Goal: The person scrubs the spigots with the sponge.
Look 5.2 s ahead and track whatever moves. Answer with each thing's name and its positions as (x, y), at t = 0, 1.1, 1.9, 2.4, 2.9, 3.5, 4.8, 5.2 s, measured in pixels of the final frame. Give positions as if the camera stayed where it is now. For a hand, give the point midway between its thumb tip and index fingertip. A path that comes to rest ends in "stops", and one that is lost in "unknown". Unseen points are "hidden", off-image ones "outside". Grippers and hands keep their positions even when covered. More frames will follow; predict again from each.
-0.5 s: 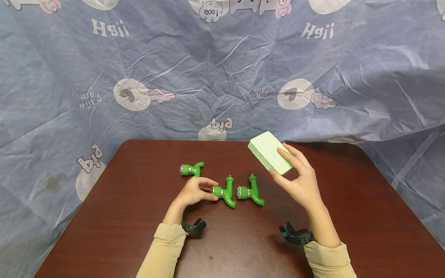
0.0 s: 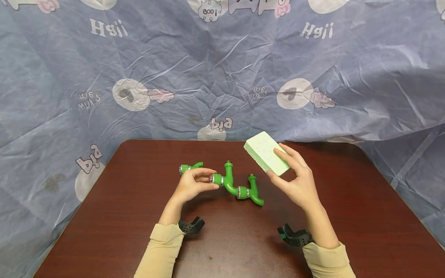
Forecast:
light green sponge: (267, 154) (241, 165) (245, 163) (265, 153) (260, 157) (262, 164) (264, 166) (265, 158)
green spigot: (225, 180) (227, 172) (227, 172) (237, 168) (233, 164) (228, 162) stops
left hand: (221, 180) (229, 173) (229, 171) (230, 171) (225, 168) (220, 165) stops
right hand: (277, 163) (251, 174) (258, 173) (274, 161) (270, 166) (274, 172) (276, 172) (276, 168)

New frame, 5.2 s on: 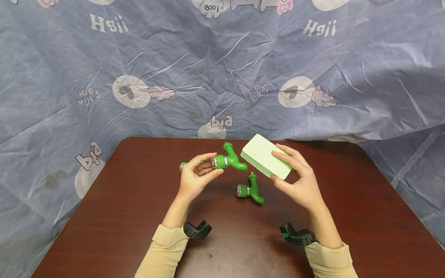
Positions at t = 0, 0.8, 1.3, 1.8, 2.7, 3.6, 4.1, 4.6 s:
light green sponge: (266, 157) (255, 160) (269, 156) (256, 161) (259, 158) (259, 159) (256, 159) (266, 157)
green spigot: (229, 160) (225, 159) (225, 159) (235, 171) (237, 175) (236, 174) (234, 170) (233, 166)
left hand: (223, 163) (223, 164) (221, 162) (231, 170) (237, 176) (235, 173) (234, 172) (231, 169)
right hand: (278, 167) (268, 171) (279, 167) (267, 171) (269, 167) (269, 166) (265, 168) (274, 166)

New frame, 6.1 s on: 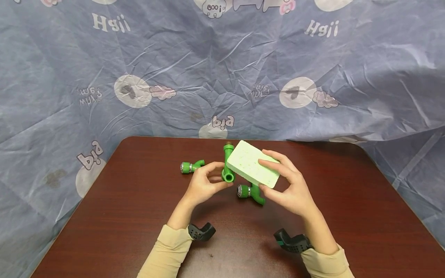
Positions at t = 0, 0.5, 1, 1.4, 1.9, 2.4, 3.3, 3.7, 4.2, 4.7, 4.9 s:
light green sponge: (253, 164) (259, 154) (248, 168) (264, 152) (260, 158) (262, 157) (263, 158) (263, 158) (258, 160) (259, 156) (254, 160)
green spigot: (228, 168) (239, 177) (235, 183) (238, 177) (235, 172) (233, 169) (237, 167) (236, 165) (231, 166) stops
left hand: (236, 177) (243, 183) (240, 181) (241, 181) (238, 178) (237, 176) (235, 172) (230, 168) stops
right hand: (264, 176) (270, 166) (261, 178) (271, 165) (270, 170) (271, 170) (274, 169) (274, 169) (269, 172) (268, 167) (265, 169)

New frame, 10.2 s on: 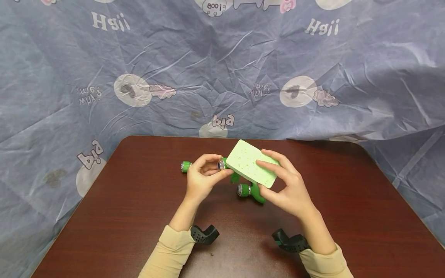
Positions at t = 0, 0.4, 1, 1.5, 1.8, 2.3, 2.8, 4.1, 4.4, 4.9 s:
light green sponge: (252, 164) (252, 163) (262, 156) (262, 156) (255, 159) (251, 160) (244, 163) (248, 162) (251, 160) (267, 154)
green spigot: (226, 165) (231, 172) (235, 162) (236, 164) (231, 165) (229, 166) hidden (226, 168) (231, 168) (235, 155)
right hand: (265, 174) (264, 173) (273, 167) (274, 167) (266, 171) (263, 171) (256, 174) (259, 173) (263, 170) (280, 164)

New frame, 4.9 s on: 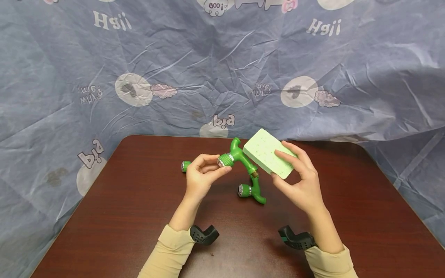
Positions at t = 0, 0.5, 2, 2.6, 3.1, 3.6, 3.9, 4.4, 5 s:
light green sponge: (268, 154) (270, 154) (261, 159) (252, 166) (261, 165) (250, 164) (256, 159) (270, 153) (272, 153)
green spigot: (236, 155) (233, 153) (231, 157) (225, 156) (229, 160) (237, 185) (234, 174) (227, 170) (220, 170)
left hand: (229, 163) (226, 161) (228, 158) (226, 157) (229, 160) (238, 168) (238, 168) (228, 165) (219, 170)
right hand: (281, 164) (283, 164) (272, 169) (266, 176) (273, 174) (263, 175) (268, 171) (282, 163) (283, 163)

